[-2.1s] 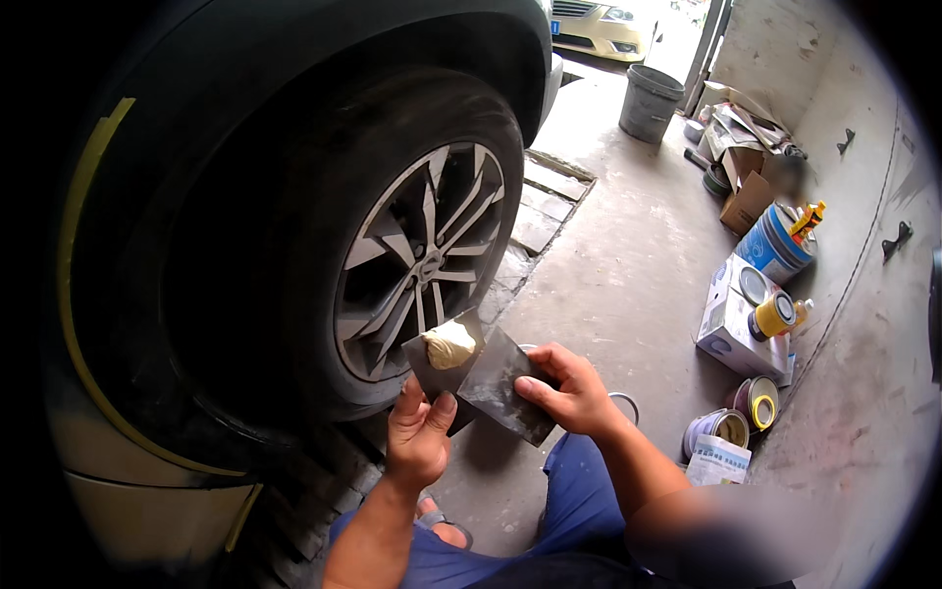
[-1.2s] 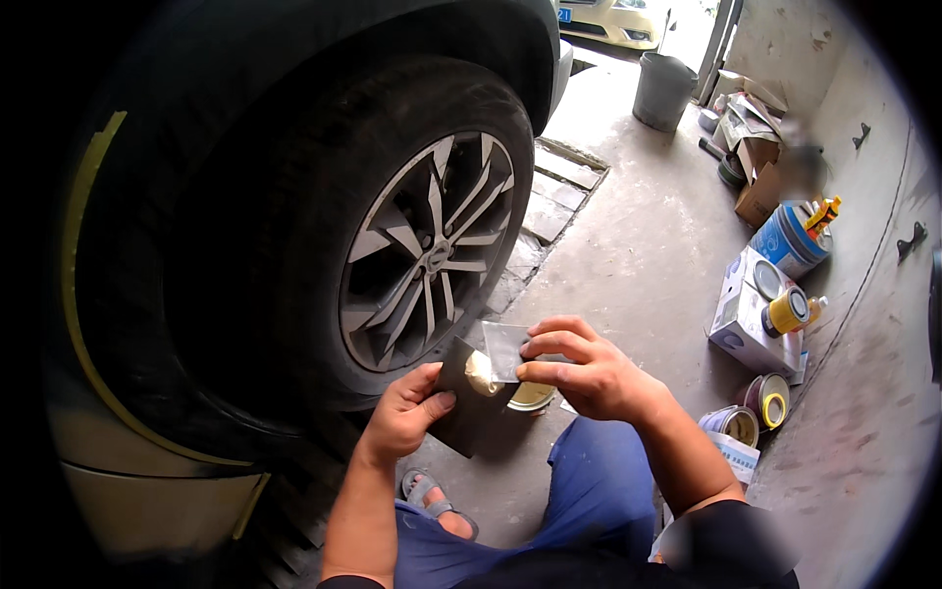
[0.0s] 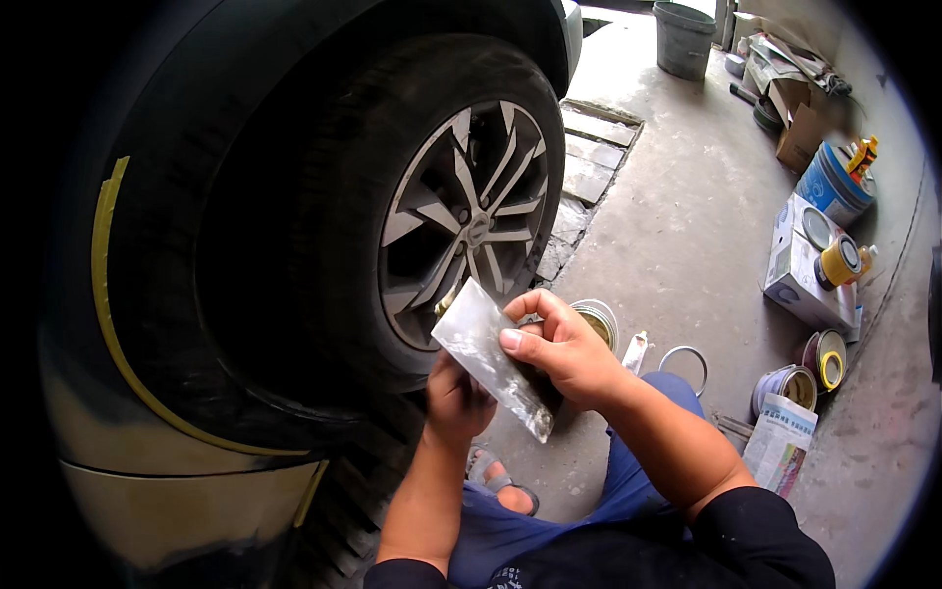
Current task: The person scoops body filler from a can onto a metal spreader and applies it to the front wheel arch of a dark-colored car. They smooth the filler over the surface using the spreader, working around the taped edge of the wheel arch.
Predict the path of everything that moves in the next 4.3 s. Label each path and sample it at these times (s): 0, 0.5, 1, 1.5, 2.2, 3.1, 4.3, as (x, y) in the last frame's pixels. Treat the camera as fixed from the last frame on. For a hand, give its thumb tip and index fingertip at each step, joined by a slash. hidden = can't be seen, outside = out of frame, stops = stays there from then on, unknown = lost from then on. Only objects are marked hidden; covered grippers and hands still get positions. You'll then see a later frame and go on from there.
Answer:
dark metal mixing plate: (453, 321) (472, 333) (505, 329) (498, 372) (579, 371) (477, 376) (468, 394)
silver metal spreader: (495, 359) (564, 347) (551, 350) (524, 343) (555, 290) (475, 321) (456, 339)
round can lid: (681, 368) (681, 368) (681, 368) (681, 368) (681, 368) (682, 373) (578, 324)
left hand: (457, 352)/(478, 326) (461, 342)/(445, 321) (498, 364)/(500, 327) (487, 361)/(496, 331) (552, 370)/(563, 334) (459, 378)/(462, 348) (451, 397)/(453, 371)
right hand: (502, 347)/(503, 330) (563, 336)/(557, 317) (556, 335)/(562, 308) (583, 355)/(562, 346) (590, 305)/(591, 283) (704, 385)/(710, 387) (647, 343)/(657, 341)

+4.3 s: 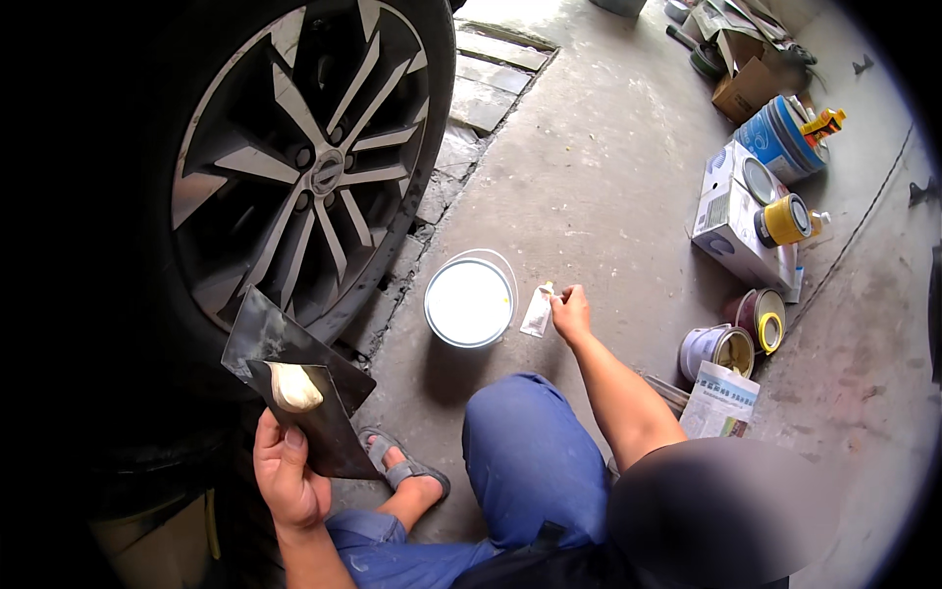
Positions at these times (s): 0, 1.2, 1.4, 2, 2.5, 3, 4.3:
dark metal mixing plate: (315, 420) (389, 352) (393, 351) (394, 356) (397, 366) (389, 361) (364, 381)
silver metal spreader: (287, 345) (339, 289) (343, 287) (344, 288) (348, 291) (336, 288) (325, 283)
small white hardener tube: (537, 311) (445, 377) (437, 375) (431, 373) (469, 359) (435, 385) (468, 299)
left hand: (293, 430)/(292, 389) (368, 362)/(373, 328) (374, 362)/(375, 332) (372, 364)/(374, 334) (373, 371)/(379, 337) (369, 368)/(374, 335) (338, 387)/(349, 344)
right hand: (552, 296)/(564, 292) (452, 343)/(436, 312) (445, 339)/(425, 315) (440, 343)/(428, 322) (482, 323)/(465, 286) (435, 366)/(436, 329) (480, 307)/(485, 318)

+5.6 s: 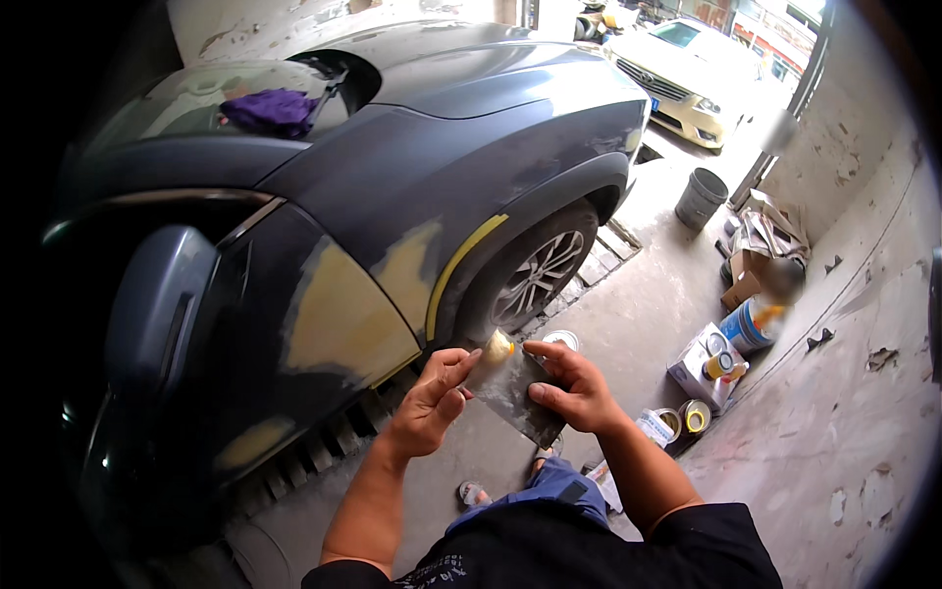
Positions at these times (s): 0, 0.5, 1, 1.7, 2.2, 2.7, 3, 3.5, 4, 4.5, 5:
dark metal mixing plate: (487, 362) (393, 444) (395, 423) (401, 457) (427, 381) (407, 454) (400, 402) (394, 432) (378, 413) (386, 440) (376, 417)
silver metal spreader: (518, 396) (440, 433) (427, 377) (412, 415) (465, 450) (414, 427) (426, 386) (408, 414) (487, 418) (411, 423) (390, 410)
left hand: (458, 395)/(479, 355) (356, 437)/(404, 420) (361, 432)/(402, 398) (348, 432)/(409, 418) (434, 436)/(420, 405) (362, 447)/(427, 438) (367, 412)/(406, 382) (347, 413)/(404, 397) (335, 424)/(389, 385) (347, 431)/(399, 416) (355, 433)/(385, 398)
right hand: (534, 391)/(527, 346) (467, 453)/(430, 420) (472, 414)/(433, 386) (474, 435)/(416, 440) (469, 443)/(464, 405) (467, 453)/(427, 444) (455, 423)/(417, 401) (471, 437)/(411, 434) (504, 426)/(490, 384) (461, 447)/(425, 429) (426, 436)/(391, 422)

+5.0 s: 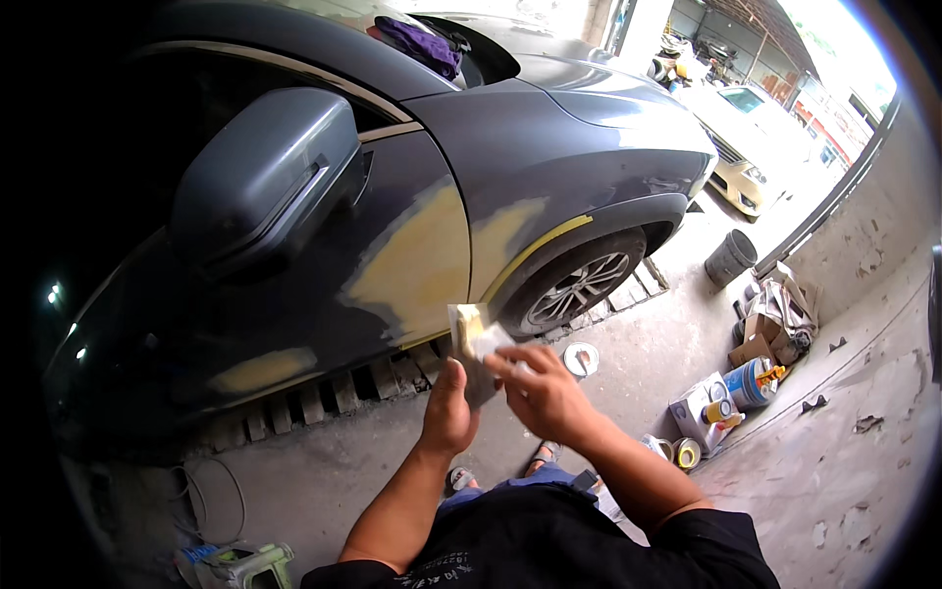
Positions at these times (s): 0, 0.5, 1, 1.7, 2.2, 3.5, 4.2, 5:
dark metal mixing plate: (473, 355) (481, 401) (463, 398) (386, 385) (480, 353) (496, 407) (493, 385) (470, 346)
silver metal spreader: (496, 349) (509, 366) (547, 325) (472, 409) (519, 383) (527, 346) (573, 364) (504, 352)
left hand: (452, 364)/(480, 340) (439, 381)/(500, 378) (428, 400)/(473, 382) (371, 424)/(408, 391) (445, 399)/(468, 375) (445, 379)/(510, 377) (465, 377)/(502, 369) (450, 360)/(477, 335)
right hand: (522, 382)/(498, 360) (562, 394)/(520, 384) (570, 338)/(558, 309) (497, 410)/(480, 378) (535, 372)/(522, 330) (569, 380)/(536, 363) (594, 383)/(589, 343) (524, 389)/(499, 361)

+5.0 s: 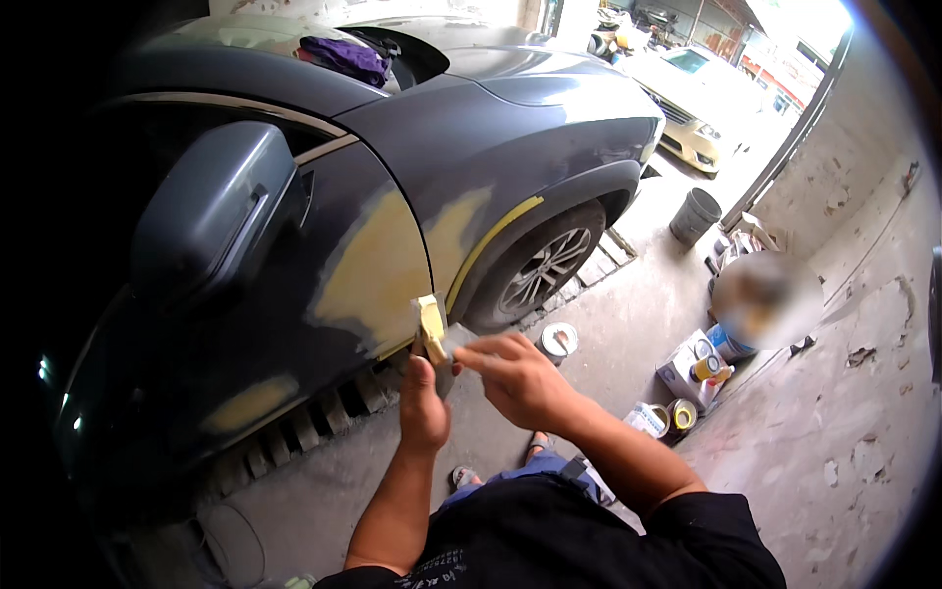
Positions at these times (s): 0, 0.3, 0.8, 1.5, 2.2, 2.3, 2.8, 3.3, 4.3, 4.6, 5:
dark metal mixing plate: (433, 345) (446, 388) (459, 339) (452, 366) (453, 393) (457, 403) (455, 362) (459, 342) (433, 349) (432, 354) (454, 384)
silver metal spreader: (465, 345) (476, 341) (496, 392) (490, 314) (479, 342) (488, 335) (510, 387) (502, 394) (473, 324) (478, 340) (491, 324)
left hand: (415, 362)/(439, 333) (398, 373)/(462, 358) (433, 376)/(457, 336) (419, 368)/(454, 343) (401, 376)/(464, 364) (404, 378)/(469, 364) (417, 360)/(457, 339) (439, 384)/(461, 336) (414, 362)/(440, 338) (393, 357)/(432, 335) (400, 367)/(464, 349)
right hand: (492, 378)/(461, 355) (525, 371)/(483, 362) (503, 382)/(492, 352) (512, 349)/(490, 322) (521, 368)/(482, 360) (528, 354)/(492, 348) (520, 379)/(506, 351) (513, 383)/(505, 356) (497, 373)/(470, 348) (509, 376)/(475, 355) (536, 348)/(512, 327)

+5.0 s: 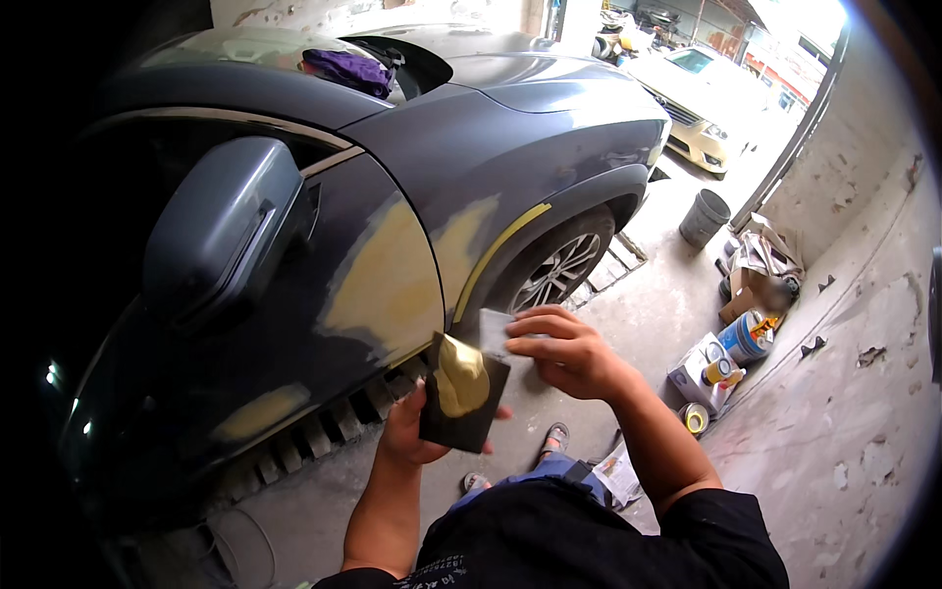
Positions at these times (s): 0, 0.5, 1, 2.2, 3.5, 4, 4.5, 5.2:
dark metal mixing plate: (464, 393) (481, 342) (463, 365) (471, 349) (449, 396) (448, 361) (448, 363) (463, 405)
silver metal spreader: (500, 334) (523, 360) (504, 306) (512, 398) (473, 354) (536, 418) (532, 395) (476, 361)
left hand: (410, 376)/(475, 359) (474, 382)/(477, 346) (425, 363)/(469, 343) (442, 374)/(471, 336) (405, 376)/(460, 359) (410, 358)/(451, 335) (413, 367)/(457, 335) (414, 387)/(477, 379)
right hand: (546, 358)/(521, 338) (532, 344)/(519, 310) (527, 340)/(503, 312) (524, 386)/(514, 357) (524, 377)/(482, 369) (540, 400)/(527, 363) (547, 385)/(536, 354) (525, 387)/(491, 372)

